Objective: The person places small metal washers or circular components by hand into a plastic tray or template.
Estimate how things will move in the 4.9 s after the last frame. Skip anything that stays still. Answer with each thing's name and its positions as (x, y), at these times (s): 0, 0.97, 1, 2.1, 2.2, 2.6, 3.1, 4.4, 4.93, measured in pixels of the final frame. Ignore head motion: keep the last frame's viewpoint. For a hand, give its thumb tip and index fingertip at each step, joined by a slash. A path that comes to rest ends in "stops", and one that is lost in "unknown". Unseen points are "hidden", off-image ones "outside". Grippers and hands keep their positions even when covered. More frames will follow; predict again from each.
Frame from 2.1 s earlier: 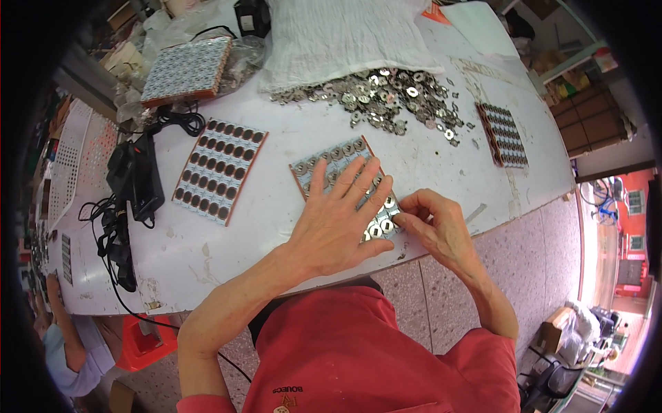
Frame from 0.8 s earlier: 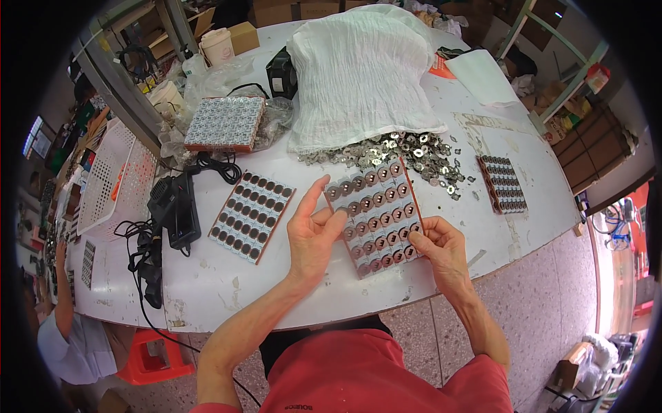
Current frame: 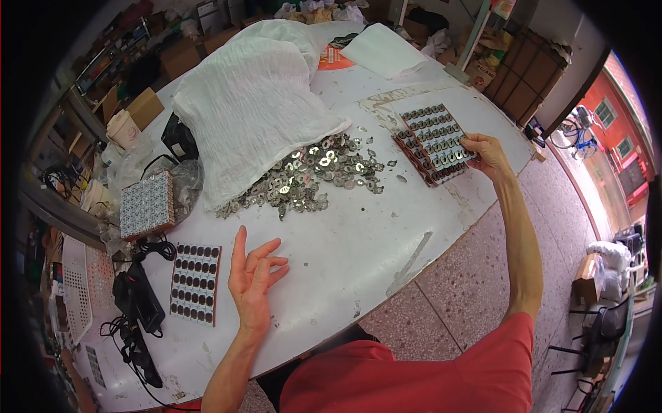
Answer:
tray filled with metal washers: (439, 136) (423, 151) stops
circuit board tray with dark circles: (195, 283) (195, 283) (195, 283) (212, 289) (215, 287) (222, 282) stops
left hand: (263, 259)/(240, 229) (328, 284)/(322, 253) (332, 286)/(327, 257) (355, 298)/(352, 280) (352, 299)/(352, 281) (349, 316)/(351, 297) (351, 321)/(349, 303) (339, 321)/(343, 307) (339, 321)/(341, 305)
right hand: (460, 139)/(461, 139) (363, 146)/(358, 134) (335, 157)/(329, 144) (232, 282)/(207, 236) (233, 272)/(213, 234) (232, 257)/(218, 233) (226, 254)/(218, 229) (224, 257)/(213, 235) (225, 256)/(213, 232)

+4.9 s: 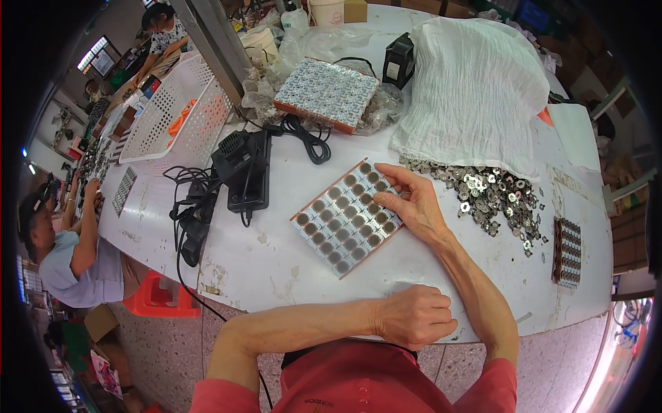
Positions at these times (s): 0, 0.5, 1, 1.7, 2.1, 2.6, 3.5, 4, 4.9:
circuit board tray with dark circles: (350, 217) (372, 240) (413, 264) (415, 269) (415, 269) (415, 269) (415, 269) (415, 269) (409, 274)
left hand: (434, 334)/(451, 324) (439, 344)/(454, 335) (418, 322)/(433, 303) (424, 323)/(438, 297) unknown
right hand: (376, 201)/(376, 170) (386, 207)/(374, 185) (414, 236)/(405, 217) (451, 191)/(448, 181) (445, 162)/(438, 145) (443, 150)/(445, 135) (425, 189)/(429, 166) (445, 187)/(452, 166) (427, 222)/(429, 215)

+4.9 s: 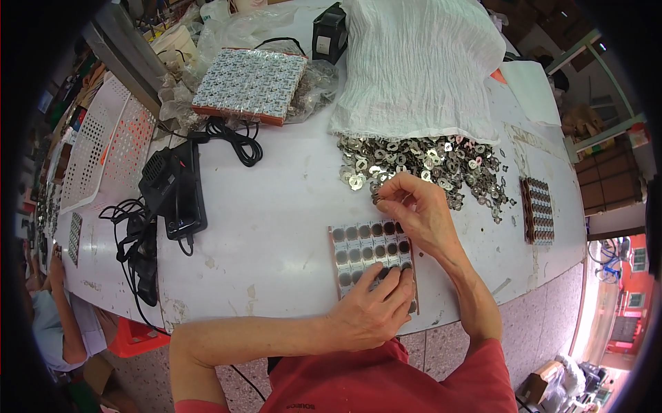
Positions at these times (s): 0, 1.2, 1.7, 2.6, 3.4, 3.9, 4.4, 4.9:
small metal washer: (376, 196) (350, 233) (342, 236) (340, 236) (338, 238) stops
left hand: (401, 319)/(407, 287) (405, 320)/(409, 289) (405, 319)/(407, 294) (405, 316)/(404, 300) (404, 320)/(404, 301) (404, 318)/(403, 301) (403, 324)/(408, 290) (404, 324)/(409, 288)
right hand: (383, 206)/(383, 198) (357, 235)/(351, 226) (351, 238)/(347, 228) (350, 238)/(349, 232) (350, 241)/(350, 233) (349, 243)/(347, 236) (393, 192)/(389, 176) (365, 194)/(362, 181)

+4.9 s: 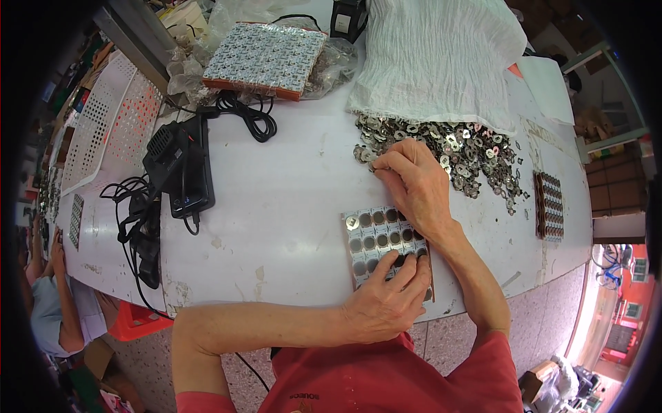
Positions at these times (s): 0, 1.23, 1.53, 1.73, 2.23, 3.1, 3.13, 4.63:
small metal washer: (372, 166) (369, 163) (379, 183) (374, 197) (375, 210) (375, 205) (375, 208) (365, 221)
right hand: (381, 175)/(380, 161) (379, 164)/(374, 157) (387, 184)/(381, 174) (383, 203)/(373, 188) (376, 217)/(370, 202) (377, 213)/(371, 201) (376, 214)/(370, 202) (377, 223)/(377, 217)

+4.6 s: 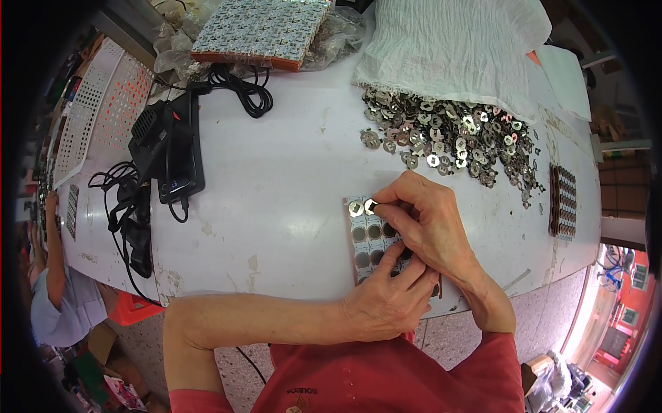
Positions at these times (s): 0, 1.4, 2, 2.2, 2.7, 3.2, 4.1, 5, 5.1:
small metal washer: hidden (405, 157) (409, 160) (402, 160) (396, 181) (389, 196) (387, 200) (388, 208) (388, 209)
right hand: (383, 209)/(384, 202) (397, 144)/(399, 139) (410, 152)/(409, 145) (411, 151)/(404, 151) (403, 178)/(389, 171) (396, 197)/(388, 191) (395, 197)/(385, 191) (392, 209)/(395, 202) (394, 211)/(395, 204)

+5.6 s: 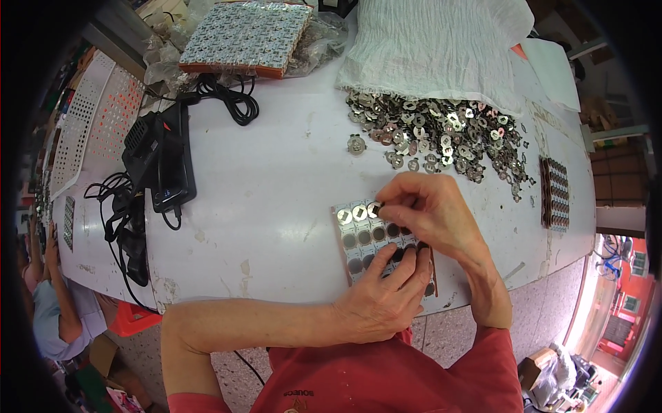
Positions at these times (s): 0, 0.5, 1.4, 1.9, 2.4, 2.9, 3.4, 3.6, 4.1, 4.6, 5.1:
small metal washer: (394, 160) (394, 157) (388, 175) (397, 195) (394, 193) (395, 196) (390, 205) stops
right hand: (391, 208)/(391, 196) (408, 167)/(407, 153) (392, 173)/(390, 171) (400, 198)/(396, 189) (401, 193)/(394, 188) (395, 200)/(389, 191) (393, 207)/(394, 201) (391, 207)/(394, 200) (395, 211)/(396, 203) (393, 209)/(394, 200) (395, 170)/(395, 156)

